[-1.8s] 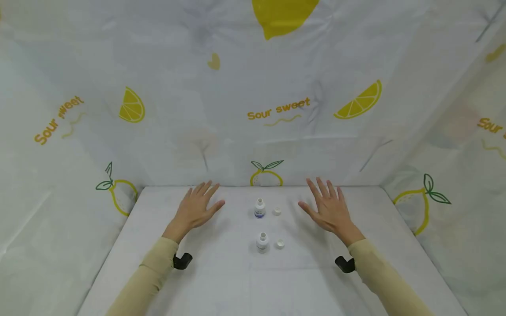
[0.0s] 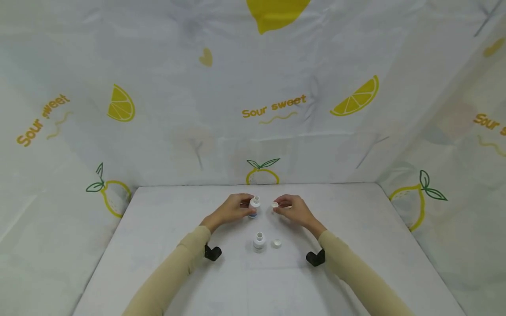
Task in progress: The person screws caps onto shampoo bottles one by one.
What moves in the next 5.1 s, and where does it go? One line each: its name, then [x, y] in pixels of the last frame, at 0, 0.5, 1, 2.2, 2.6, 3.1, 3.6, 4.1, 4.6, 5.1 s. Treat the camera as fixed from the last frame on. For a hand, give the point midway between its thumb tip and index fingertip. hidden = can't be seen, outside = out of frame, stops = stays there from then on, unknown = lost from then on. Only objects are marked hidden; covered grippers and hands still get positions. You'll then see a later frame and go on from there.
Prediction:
white screw cap: [275, 205] [271, 198] [267, 201] stops
right hand: [280, 207] [276, 200] [272, 202] [268, 204] [268, 205] [268, 206] [268, 206] [269, 198] stops

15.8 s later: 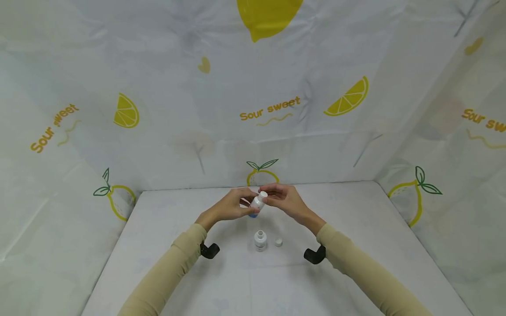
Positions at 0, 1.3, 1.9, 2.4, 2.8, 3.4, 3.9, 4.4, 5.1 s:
left hand: [266, 207] [266, 204] [267, 202] [267, 207] [268, 207] [267, 206] [268, 207] [267, 211] [258, 218]
right hand: [268, 196] [267, 195] [268, 193] [269, 196] [270, 196] [269, 196] [268, 197] [283, 207] [288, 240]

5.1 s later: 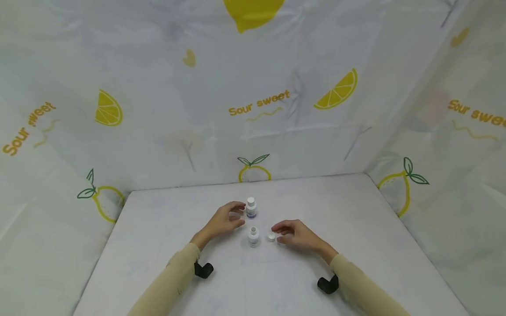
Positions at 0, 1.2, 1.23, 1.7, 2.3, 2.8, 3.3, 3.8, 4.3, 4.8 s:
white screw cap: [271, 237] [272, 232] [271, 231] [269, 223] [263, 226] [261, 227] [260, 223] [261, 225] [259, 221] [258, 220]
left hand: [251, 215] [259, 237] [259, 236] [258, 235] [258, 238] [259, 236] [259, 234] stops
right hand: [281, 235] [277, 235] [276, 234] [272, 227] [268, 228] [265, 228] [263, 225] [263, 228] [263, 221] [264, 222]

